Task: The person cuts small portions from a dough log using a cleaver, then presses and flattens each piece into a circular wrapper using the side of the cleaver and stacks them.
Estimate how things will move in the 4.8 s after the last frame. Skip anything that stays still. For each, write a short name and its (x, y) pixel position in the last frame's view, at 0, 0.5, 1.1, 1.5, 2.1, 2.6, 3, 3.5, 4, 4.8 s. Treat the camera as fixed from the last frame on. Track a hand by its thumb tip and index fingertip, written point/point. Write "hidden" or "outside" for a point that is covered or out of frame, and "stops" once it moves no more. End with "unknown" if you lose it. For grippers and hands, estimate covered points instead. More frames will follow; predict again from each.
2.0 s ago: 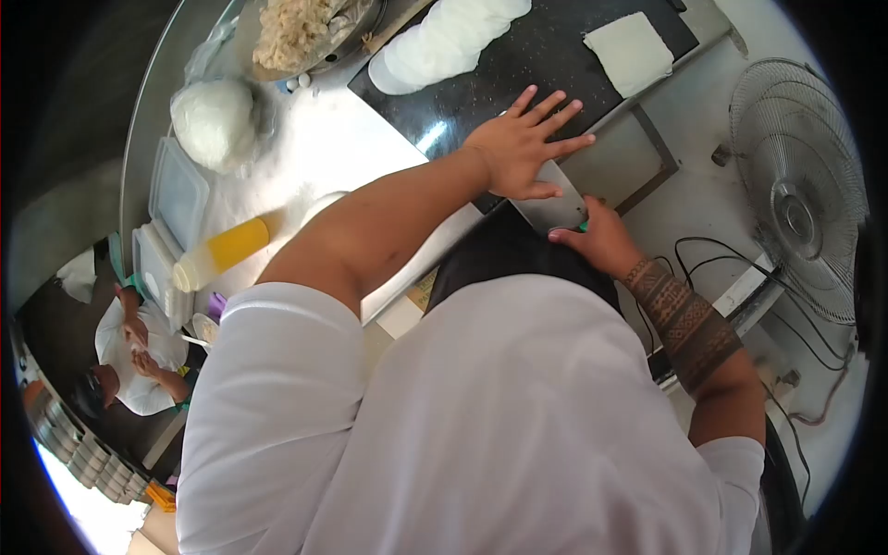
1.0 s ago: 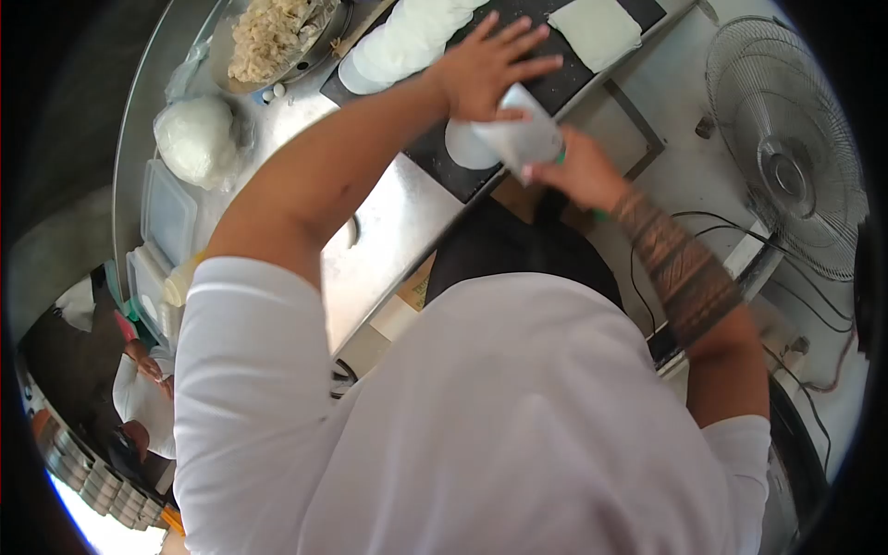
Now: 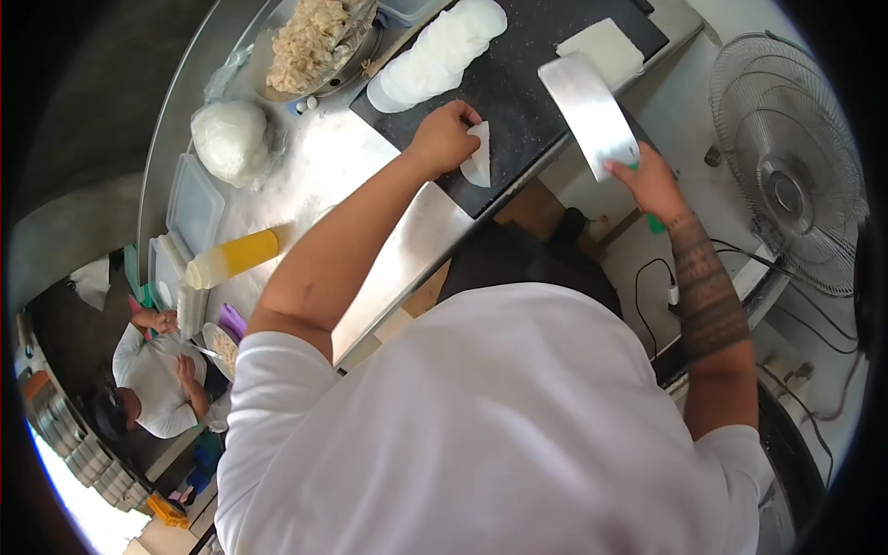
steel cleaver with green handle: (591, 117) (529, 183) (604, 75) outside (614, 21) (618, 11) (588, 4) (518, 25) (453, 98) (333, 293)
row of overlapping white wrappers: (437, 55) (437, 55) (437, 55) (443, 35) (444, 51) (454, 25) (341, 66) (137, 222) (198, 215) (198, 215)
white dough wrapper: (477, 154) (492, 75) hidden hidden hidden hidden hidden hidden hidden hidden
left hand: (474, 141)/(475, 125) (494, 67)/(486, 40) (406, 65)/(391, 45) (389, 89)/(361, 86) (394, 88)/(374, 90) (417, 10)/(404, 7) (171, 32)/(198, 10) (111, 280)/(99, 285) (302, 289)/(281, 288) (332, 292)/(320, 291)
right hand: (606, 165)/(621, 151) (549, 238)/(565, 220) (623, 131)/(631, 130) (600, 39)/(605, 42) (636, 65)/(639, 70) (639, 60)/(642, 64) (615, 52)/(616, 55) (552, 75)/(558, 76) (489, 150)/(496, 142) (375, 291)/(364, 276)

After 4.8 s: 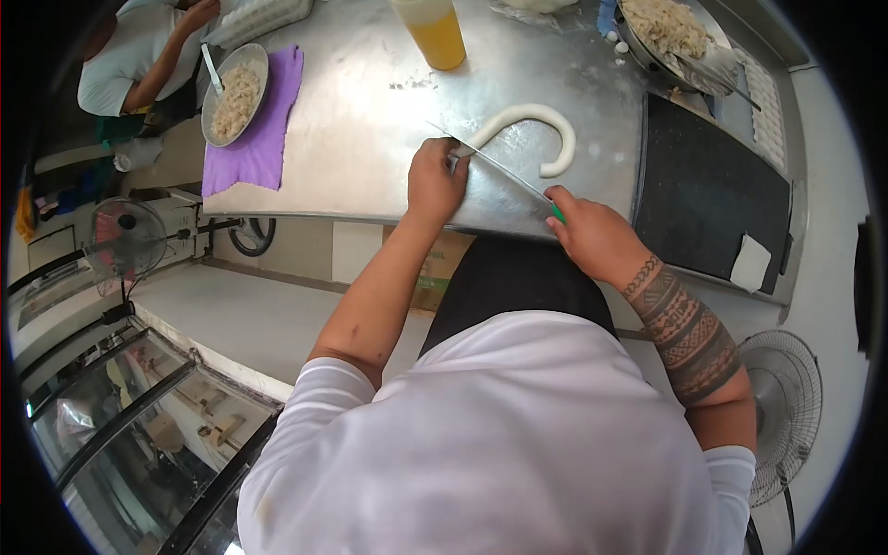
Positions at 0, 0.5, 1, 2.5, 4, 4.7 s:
steel cleaver with green handle: (502, 172) (632, 208) (706, 313) (662, 295) (696, 269) (712, 263)
white dough piece / wrapper: (458, 153) (529, 166) (668, 240) hidden (680, 237) (680, 237)
curved white dough log: (536, 112) (555, 125) stops
left hand: (465, 161)/(456, 147) (533, 172)/(532, 155) (663, 249)/(667, 237) (677, 289)/(707, 273) (706, 265)/(740, 259) (723, 259)/(756, 255)
right hand: (553, 222)/(555, 199) (640, 280)/(643, 274) (685, 347)/(679, 348) (652, 320)/(653, 312) (682, 290)/(693, 283) (697, 283)/(705, 278)

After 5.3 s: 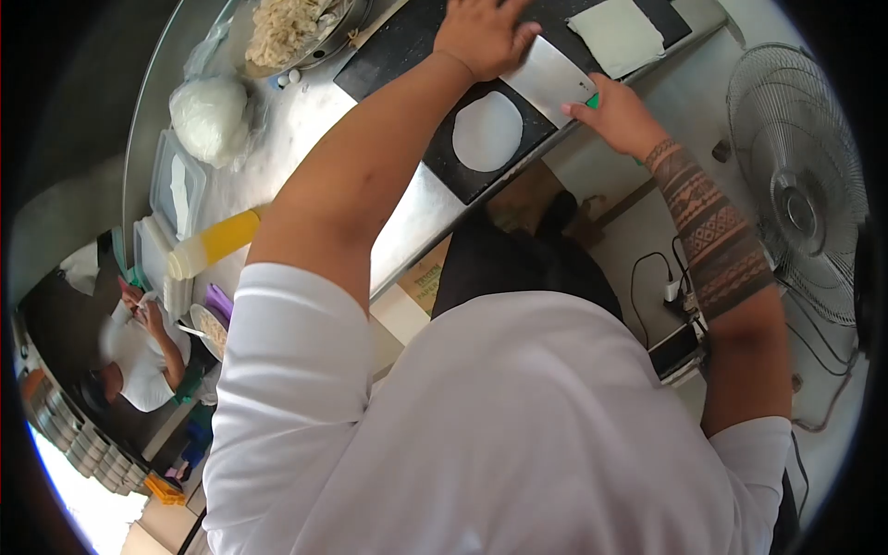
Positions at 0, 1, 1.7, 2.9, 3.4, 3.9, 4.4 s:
steel cleaver with green handle: (547, 80) (503, 156) (487, 161) (410, 165) (581, 158) (622, 67) (508, 165)
white dough piece / wrapper: (487, 132) (457, 147) (385, 57) stops
white dough piece / wrapper: hidden hidden hidden (304, 262) (466, 179) hidden hidden
left hand: (546, 36)/outside (455, 124)/(454, 105) (310, 189)/(290, 182) (344, 239)/(329, 225) (491, 163)/(484, 129) (568, 186)/(579, 115) (507, 150)/(520, 90)
right hand: (567, 112)/(585, 91) (529, 206)/(547, 186) (519, 225)/(528, 214) (454, 211)/(461, 190) (599, 205)/(603, 210) (636, 103)/(628, 115) (534, 207)/(538, 171)

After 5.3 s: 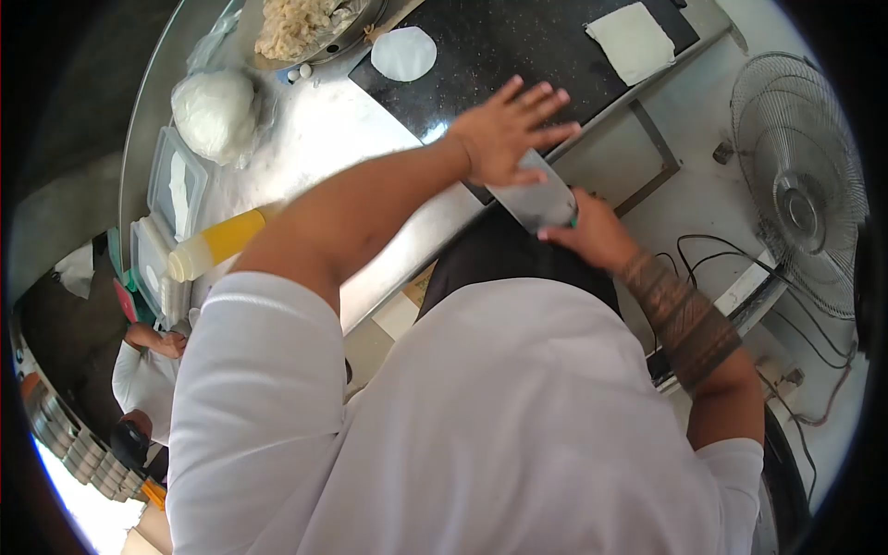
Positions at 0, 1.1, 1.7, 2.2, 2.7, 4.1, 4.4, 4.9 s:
steel cleaver with green handle: (534, 194) (543, 144) (542, 157) (563, 91) (602, 129) (407, 202) (370, 235) (428, 178)
white dough piece / wrapper: hidden (493, 146) (493, 146) (493, 146) (492, 146) (410, 49) stops
left hand: (544, 174)/(579, 131) (554, 124)/(590, 76) (549, 138)/(588, 89) (561, 50)/outside (481, 119)/(471, 100) (381, 226)/(356, 223) (382, 227)/(361, 229) (372, 228)/(353, 218)
right hand: (544, 231)/(560, 198) (550, 185)/(564, 149) (546, 196)/(557, 159) (578, 121)/(606, 96) (622, 184)/(635, 162) (478, 230)/(474, 209) (440, 236)/(433, 226) (498, 226)/(505, 202)

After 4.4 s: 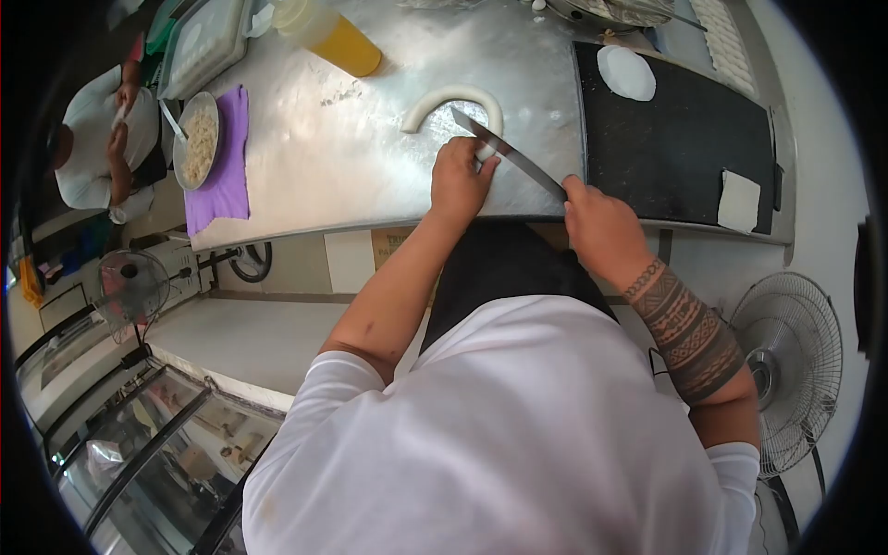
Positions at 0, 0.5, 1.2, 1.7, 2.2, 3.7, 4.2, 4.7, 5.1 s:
steel cleaver with green handle: (511, 155) (600, 161) (725, 229) (719, 220) (632, 238) (653, 226) (648, 245) (624, 225) (681, 208)
white dough piece / wrapper: (484, 153) (517, 146) hidden hidden hidden (705, 203) stops
left hand: (496, 160)/(479, 146) (509, 152)/(507, 130) (678, 238)/(711, 198) (680, 246)/(706, 202) (643, 234)/(679, 214) (667, 221)/(706, 216) (661, 247)/(700, 247) (640, 220)/(685, 215) (697, 191)/(723, 183)
right hand: (572, 207)/(573, 195) (620, 236)/(631, 224) (708, 270)/(703, 278) (701, 247)/(698, 254) (624, 274)/(634, 256) (638, 252)/(654, 242) (630, 271)/(646, 262) (610, 252)/(626, 240) (675, 233)/(685, 228)

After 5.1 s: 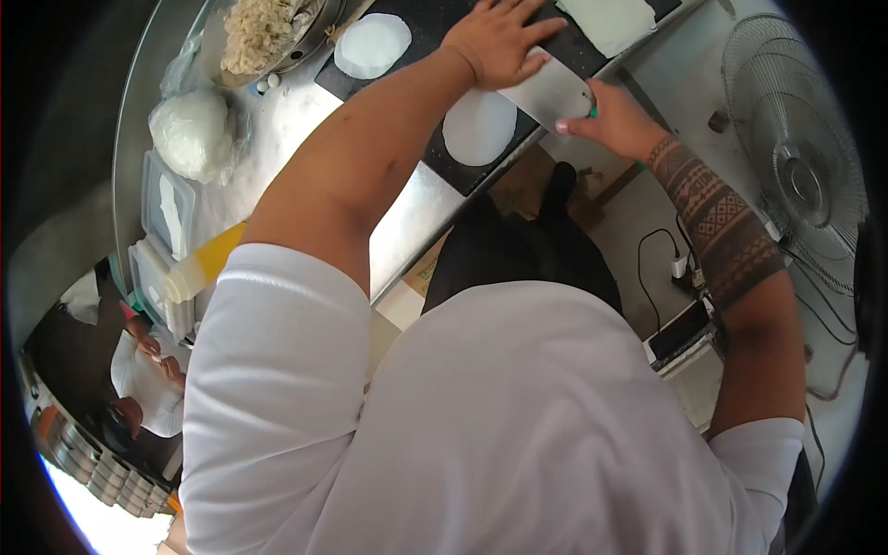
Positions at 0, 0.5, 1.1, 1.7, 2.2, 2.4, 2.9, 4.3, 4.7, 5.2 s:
steel cleaver with green handle: (547, 92) (566, 143) (513, 177) (493, 155) (337, 241) (340, 240) (541, 123) (520, 173) (530, 136) (545, 156)
white dough piece / wrapper: (479, 128) (464, 141) (448, 62) (373, 40) stops
white dough piece / wrapper: hidden hidden hidden hidden (349, 234) (349, 233) (446, 163) hidden (476, 154) hidden
left hand: (543, 58)/(559, 18) (471, 106)/(460, 92) (405, 52)/(410, 24) (351, 185)/(316, 188) (355, 236)/(337, 239) (358, 240)/(341, 240) (445, 177)/(435, 161) (528, 161)/(545, 100) (528, 109)/(537, 55) (554, 145)/(578, 88)
right hand: (562, 125)/(577, 99) (604, 200)/(614, 175) (548, 232)/(560, 207) (535, 205)/(541, 182) (406, 223)/(395, 214) (405, 219)/(394, 212) (564, 186)/(570, 180) (547, 208)/(546, 174) (553, 168)/(558, 123) (558, 193)/(574, 160)

